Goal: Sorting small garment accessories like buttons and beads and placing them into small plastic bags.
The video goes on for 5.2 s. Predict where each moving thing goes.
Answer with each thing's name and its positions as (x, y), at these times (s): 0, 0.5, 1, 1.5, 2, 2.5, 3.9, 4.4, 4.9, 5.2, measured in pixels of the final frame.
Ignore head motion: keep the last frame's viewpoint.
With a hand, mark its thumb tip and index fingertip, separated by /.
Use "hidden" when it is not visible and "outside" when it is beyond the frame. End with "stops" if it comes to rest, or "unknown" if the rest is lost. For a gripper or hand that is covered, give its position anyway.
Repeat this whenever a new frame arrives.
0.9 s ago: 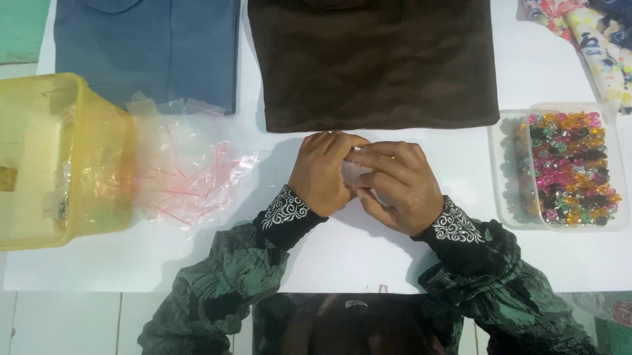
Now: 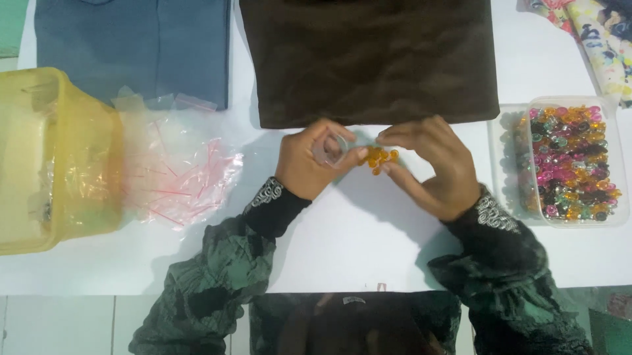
small clear plastic bag: (331, 149) (338, 156) (338, 157) (340, 159) (344, 158) (340, 165) (317, 137) (320, 136) (333, 149) (335, 151)
bunch of orange buttons: (387, 156) (383, 153) (379, 151) (389, 136) (360, 145) hidden hidden hidden hidden hidden
left hand: (364, 150)/(351, 140) (371, 161)/(356, 155) (369, 161)/(357, 159) (370, 165)/(361, 160) (374, 166)/(360, 163) (369, 168)/(352, 173) (351, 139)/(345, 135) (353, 139)/(348, 138) (364, 154)/(358, 148) (366, 153)/(357, 151)
right hand: (382, 162)/(379, 141) (379, 158)/(374, 156) (383, 157)/(376, 148) (391, 138)/(390, 123) (369, 153)/(362, 140) (346, 157)/(327, 155) (394, 173)/(394, 135) (390, 159)/(385, 149) (389, 151)/(385, 146) (393, 148)/(388, 144)

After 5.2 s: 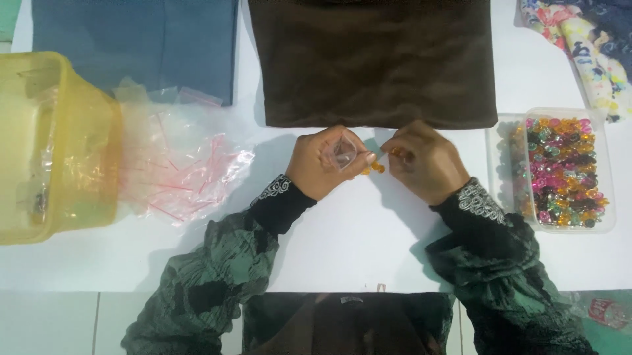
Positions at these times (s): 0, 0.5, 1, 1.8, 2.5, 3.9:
small clear plastic bag: (341, 152) (341, 156) (331, 154) (322, 158) (329, 158) (320, 137)
left hand: (371, 155)/(363, 153) (369, 166)/(353, 165) (369, 163)/(367, 158) (360, 173)/(364, 145) (358, 171)/(345, 161) (356, 141)/(343, 138)
right hand: (395, 152)/(390, 148) (349, 165)/(340, 153) (342, 164)/(335, 148) (330, 161)/(322, 159) (346, 158)/(328, 151) (366, 149)/(361, 148)

